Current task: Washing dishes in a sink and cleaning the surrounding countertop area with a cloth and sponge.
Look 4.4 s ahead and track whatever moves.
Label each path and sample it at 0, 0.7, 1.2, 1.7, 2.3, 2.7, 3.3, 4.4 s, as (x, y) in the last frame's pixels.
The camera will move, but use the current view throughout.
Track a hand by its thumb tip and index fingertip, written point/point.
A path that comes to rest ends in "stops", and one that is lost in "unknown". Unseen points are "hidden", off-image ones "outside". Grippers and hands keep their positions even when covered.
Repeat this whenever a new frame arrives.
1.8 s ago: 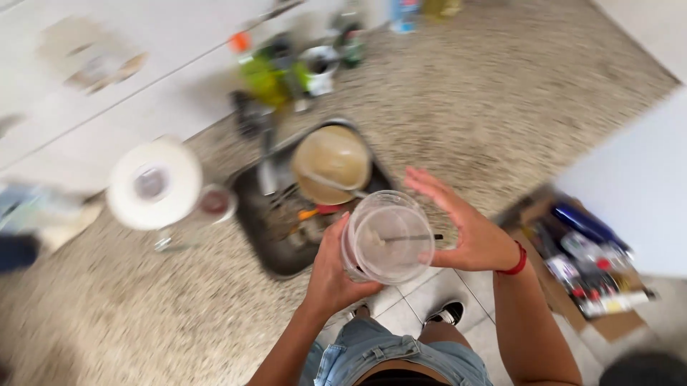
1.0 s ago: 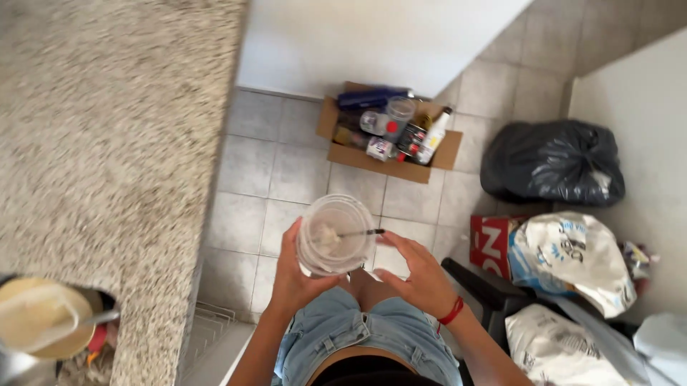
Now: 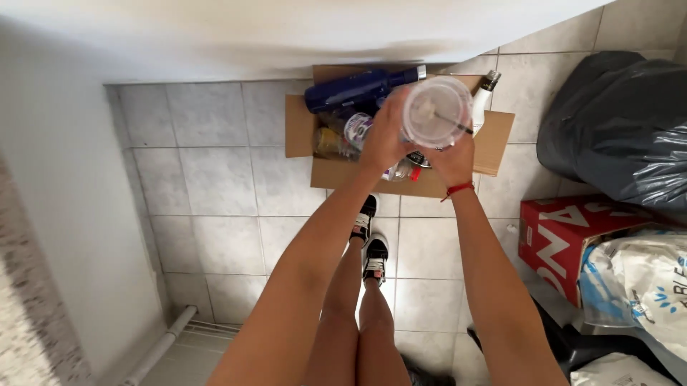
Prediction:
stack of clear plastic cups with black straw: (436, 114) (411, 106) (415, 112) (415, 112) hidden hidden hidden hidden
left hand: (434, 143)/(410, 90) (406, 148)/(379, 99) (338, 271)/(314, 246) outside outside outside outside outside
right hand: (409, 143)/(438, 110) (402, 134)/(432, 105) (423, 258)/(433, 242) (409, 305)/(382, 290) outside outside outside outside

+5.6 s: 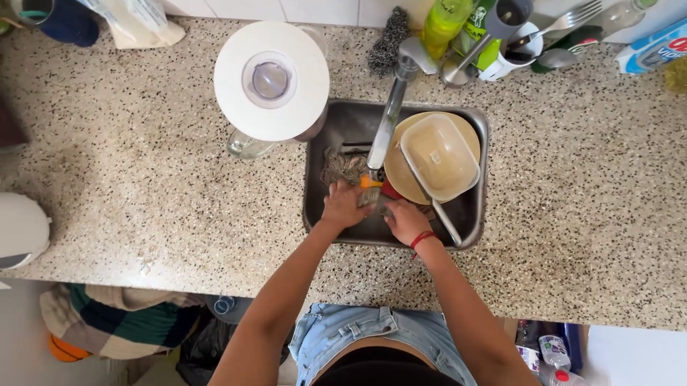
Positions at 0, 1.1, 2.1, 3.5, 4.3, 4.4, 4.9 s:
blender jar with white lid: (273, 86) (273, 86) (273, 86) (167, 250) (159, 247) stops
gray striped dishcloth: (343, 166) (343, 166) (343, 166) (342, 171) (388, 176) (389, 180) (361, 189)
crumpled gray-brown rag: (371, 202) (358, 173) (366, 190) (364, 208) stops
left hand: (374, 210)/(360, 194) (358, 171)/(357, 191) (327, 174)/(326, 175) (175, 292)/(149, 296) (384, 193)/(384, 164) (383, 190)/(382, 170) (360, 186)/(374, 169)
right hand: (385, 218)/(387, 206) (359, 159)/(365, 160) (374, 176)/(381, 177) (346, 180)/(349, 163) (377, 192)/(381, 168) (388, 194)/(382, 170) (354, 209)/(369, 168)

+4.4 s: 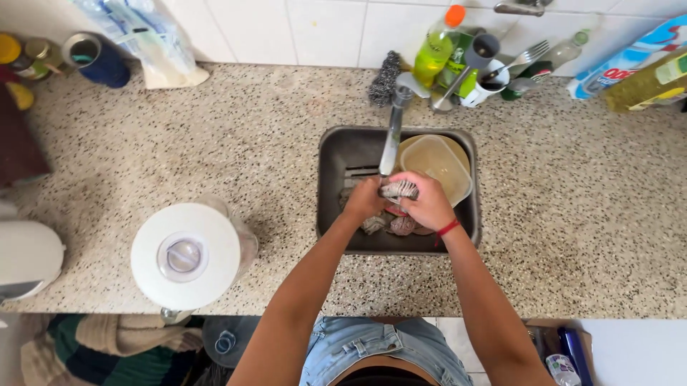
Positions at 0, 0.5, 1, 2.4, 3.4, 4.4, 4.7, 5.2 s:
gray striped dishcloth: (397, 192) (374, 199) (377, 193) (376, 192) (395, 202) (389, 224) (381, 222) (349, 235)
left hand: (391, 204)/(387, 186) (373, 196)/(384, 181) (365, 175)/(363, 186) (383, 222)/(384, 202) (398, 211)/(392, 207) (377, 227)/(380, 212) (368, 229)/(368, 213) (356, 241)/(345, 240)
right hand: (400, 200)/(393, 179) (368, 218)/(379, 181) (372, 197)/(369, 181) (362, 185)/(371, 187) (387, 195)/(385, 182) (389, 240)/(383, 223) (391, 230)/(387, 213) (369, 224)/(364, 203)

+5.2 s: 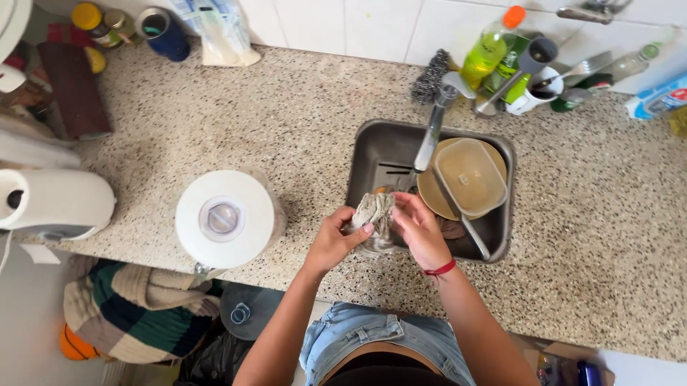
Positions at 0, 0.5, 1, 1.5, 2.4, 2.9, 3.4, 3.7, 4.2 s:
gray striped dishcloth: (375, 218) (346, 229) (369, 233) (357, 236) (310, 188) (311, 102) (338, 129) (323, 164) (337, 57)
left hand: (378, 229)/(368, 227) (322, 205)/(338, 200) (325, 207)/(335, 214) (345, 236)/(345, 215) (252, 226)/(225, 198) (276, 223)/(225, 191) (278, 221)/(229, 188) (280, 225)/(231, 192) (287, 243)/(243, 209)
right hand: (394, 215)/(391, 194) (364, 233)/(363, 211) (381, 230)/(376, 213) (383, 251)/(371, 239) (275, 202)/(277, 176) (301, 99)/(301, 82) (321, 125)/(336, 114) (321, 168)/(324, 149) (347, 11)/(348, 19)

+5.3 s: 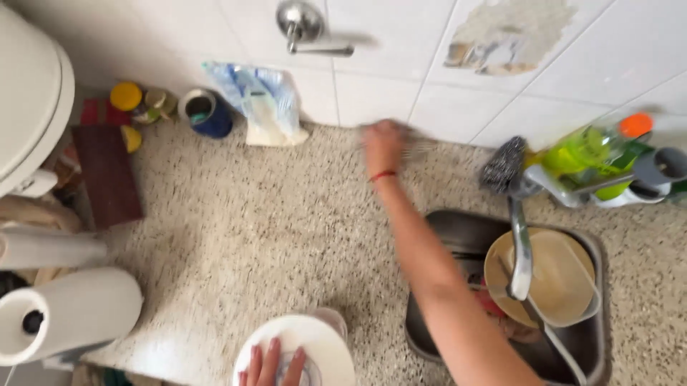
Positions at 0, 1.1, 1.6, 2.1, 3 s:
gray striped dishcloth: (386, 139) (459, 158) (461, 212) (436, 173) (385, 344)
left hand: (329, 383)/(301, 348) outside/(295, 352) outside/(297, 356) outside/(298, 359) outside
right hand: (367, 131)/(367, 130) (454, 161)/(460, 150) (459, 205)/(467, 210) (432, 160)/(436, 153) (391, 361)/(363, 339)

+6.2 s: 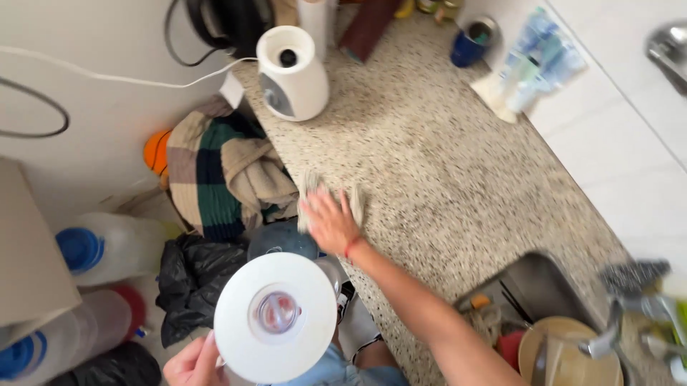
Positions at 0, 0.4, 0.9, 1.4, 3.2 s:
blender jar with white lid: (277, 316) (322, 285) (412, 241) (537, 200) (634, 250)
gray striped dishcloth: (328, 206) (434, 364) outside outside outside
left hand: (221, 331)/(210, 370) (267, 283)/(250, 321) (371, 228)/(350, 254) (496, 194)/(482, 203) unknown
right hand: (306, 226)/(300, 199) outside/(409, 355) outside outside outside

